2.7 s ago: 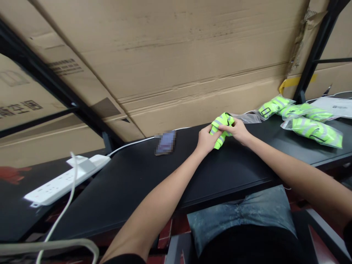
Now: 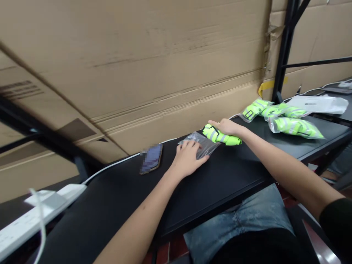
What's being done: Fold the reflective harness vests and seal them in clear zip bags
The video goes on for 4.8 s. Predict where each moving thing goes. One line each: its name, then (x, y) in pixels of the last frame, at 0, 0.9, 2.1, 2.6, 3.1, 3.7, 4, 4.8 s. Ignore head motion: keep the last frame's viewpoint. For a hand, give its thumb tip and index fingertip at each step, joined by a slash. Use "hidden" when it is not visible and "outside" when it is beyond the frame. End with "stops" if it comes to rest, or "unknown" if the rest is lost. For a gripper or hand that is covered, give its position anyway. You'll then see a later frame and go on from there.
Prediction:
neon green reflective harness vest: (221, 136) (216, 152) (218, 145) (218, 148) (219, 147) (208, 136) (207, 134) (205, 137)
clear zip bag: (199, 144) (194, 140) (191, 130) (188, 133) (184, 133) (182, 122) (185, 117) (187, 136)
left hand: (207, 155)/(203, 150) (204, 150)/(207, 152) (204, 144)/(206, 144) (207, 144)/(210, 147) (205, 141)/(208, 143) (204, 138)/(208, 133) (204, 134)/(200, 136) (211, 139)/(207, 133)
right hand: (208, 124)/(216, 130) (201, 138)/(214, 146) (207, 133)/(213, 135) (203, 135)/(210, 138) (208, 141)/(206, 139) (205, 129)/(202, 123) (213, 124)/(203, 122) (207, 130)/(213, 124)

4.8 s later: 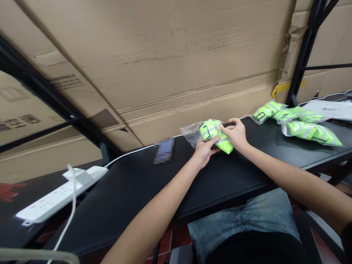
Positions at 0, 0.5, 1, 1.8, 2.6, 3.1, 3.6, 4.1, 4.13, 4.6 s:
neon green reflective harness vest: (216, 135) (215, 133) (210, 127) (208, 132) (205, 127) (207, 134) (213, 131) (215, 128) (215, 129) (217, 131)
clear zip bag: (200, 132) (202, 129) (200, 119) (206, 129) (204, 127) (207, 133) (213, 130) (214, 128) (215, 128) (216, 131)
left hand: (222, 137)/(218, 132) (221, 133)/(221, 131) (213, 130)/(213, 129) (214, 127)/(216, 131) (213, 134)/(210, 135) (211, 133)/(211, 135) (217, 133)/(210, 136) (213, 134)/(216, 135) (213, 135)/(216, 136) (217, 135)/(217, 138)
right hand: (219, 128)/(225, 123) (220, 125)/(222, 120) (225, 122)/(219, 121) (219, 133)/(215, 130) (219, 137)/(218, 142) (217, 138)/(211, 135) (218, 132)/(217, 136) (218, 137)/(220, 124) (219, 137)/(221, 126) (222, 132)/(227, 130)

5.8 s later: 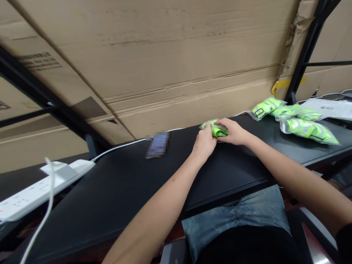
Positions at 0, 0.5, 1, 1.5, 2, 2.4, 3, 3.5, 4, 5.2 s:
neon green reflective harness vest: (216, 130) (213, 130) (211, 132) (215, 129) (212, 124) (214, 139) (216, 135) (210, 138) (211, 141) (217, 136)
clear zip bag: (215, 129) (213, 130) (211, 132) (215, 129) (212, 124) (214, 138) (216, 135) (210, 138) (211, 140) (218, 135)
left hand: (212, 138)/(213, 127) (212, 134)/(214, 127) (205, 129)/(211, 123) (210, 132)/(212, 127) (208, 125)/(206, 116) (205, 114)/(205, 114) (205, 115)/(204, 114) (200, 118)/(198, 119) (202, 119)/(200, 121) (202, 119)/(200, 122)
right hand: (217, 138)/(214, 126) (216, 131)/(215, 127) (218, 133)/(215, 127) (224, 127)/(223, 129) (224, 114)/(225, 118) (225, 113)/(222, 115) (223, 112)/(225, 116) (228, 112)/(228, 115) (224, 115)/(224, 118) (229, 110)/(229, 114)

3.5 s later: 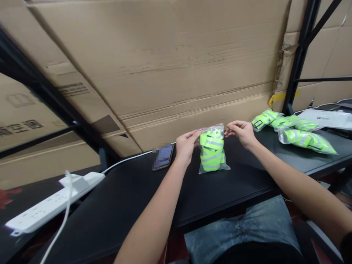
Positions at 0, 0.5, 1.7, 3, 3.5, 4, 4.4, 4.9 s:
clear zip bag: (213, 150) (214, 151) (219, 147) (210, 148) (210, 149) stops
left hand: (203, 131)/(201, 132) (205, 132)/(203, 134) (205, 132)/(203, 135) (204, 131)/(205, 133) (207, 131)/(205, 132) (203, 131)/(204, 131) (207, 132)/(208, 131) (208, 133)/(209, 132)
right hand: (228, 125)/(228, 128) (224, 128)/(225, 131) (229, 123)/(230, 127) (208, 133)/(209, 133) (210, 131)/(210, 133) (213, 132)/(213, 133) stops

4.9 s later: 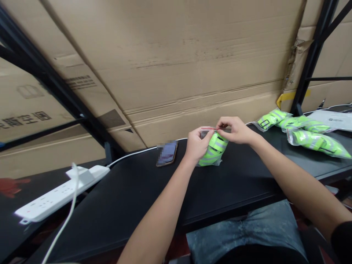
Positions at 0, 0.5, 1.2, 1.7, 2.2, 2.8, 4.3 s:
neon green reflective harness vest: (213, 149) (213, 149) (214, 149) (214, 150) (210, 146) (211, 147) (219, 154)
clear zip bag: (213, 147) (213, 147) (214, 148) (214, 149) (210, 145) (210, 146) (219, 153)
left hand: (215, 130)/(215, 129) (215, 130)/(215, 129) (215, 130)/(215, 129) (214, 130)/(215, 129) (208, 127)/(209, 126) (206, 125)/(204, 125) (213, 132)/(211, 132)
right hand: (219, 131)/(219, 132) (220, 132)/(219, 132) (219, 132)/(218, 132) (219, 132)/(217, 132) (217, 129)/(217, 130) (220, 122)/(224, 128) (213, 132)/(213, 131)

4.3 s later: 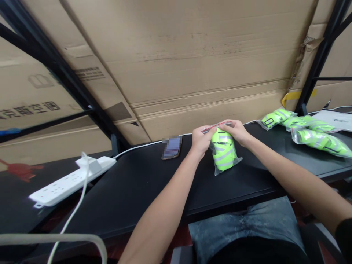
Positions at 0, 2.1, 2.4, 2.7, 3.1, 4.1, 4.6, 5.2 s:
neon green vest in plastic bag: hidden hidden hidden hidden hidden (221, 136) (226, 138) (228, 136)
left hand: (218, 128)/(216, 128) (229, 136)/(229, 140) (230, 139)/(231, 143) (231, 139)/(231, 144) (230, 131)/(231, 135) (216, 131)/(218, 130) (226, 145)/(225, 135) (226, 136)/(227, 137)

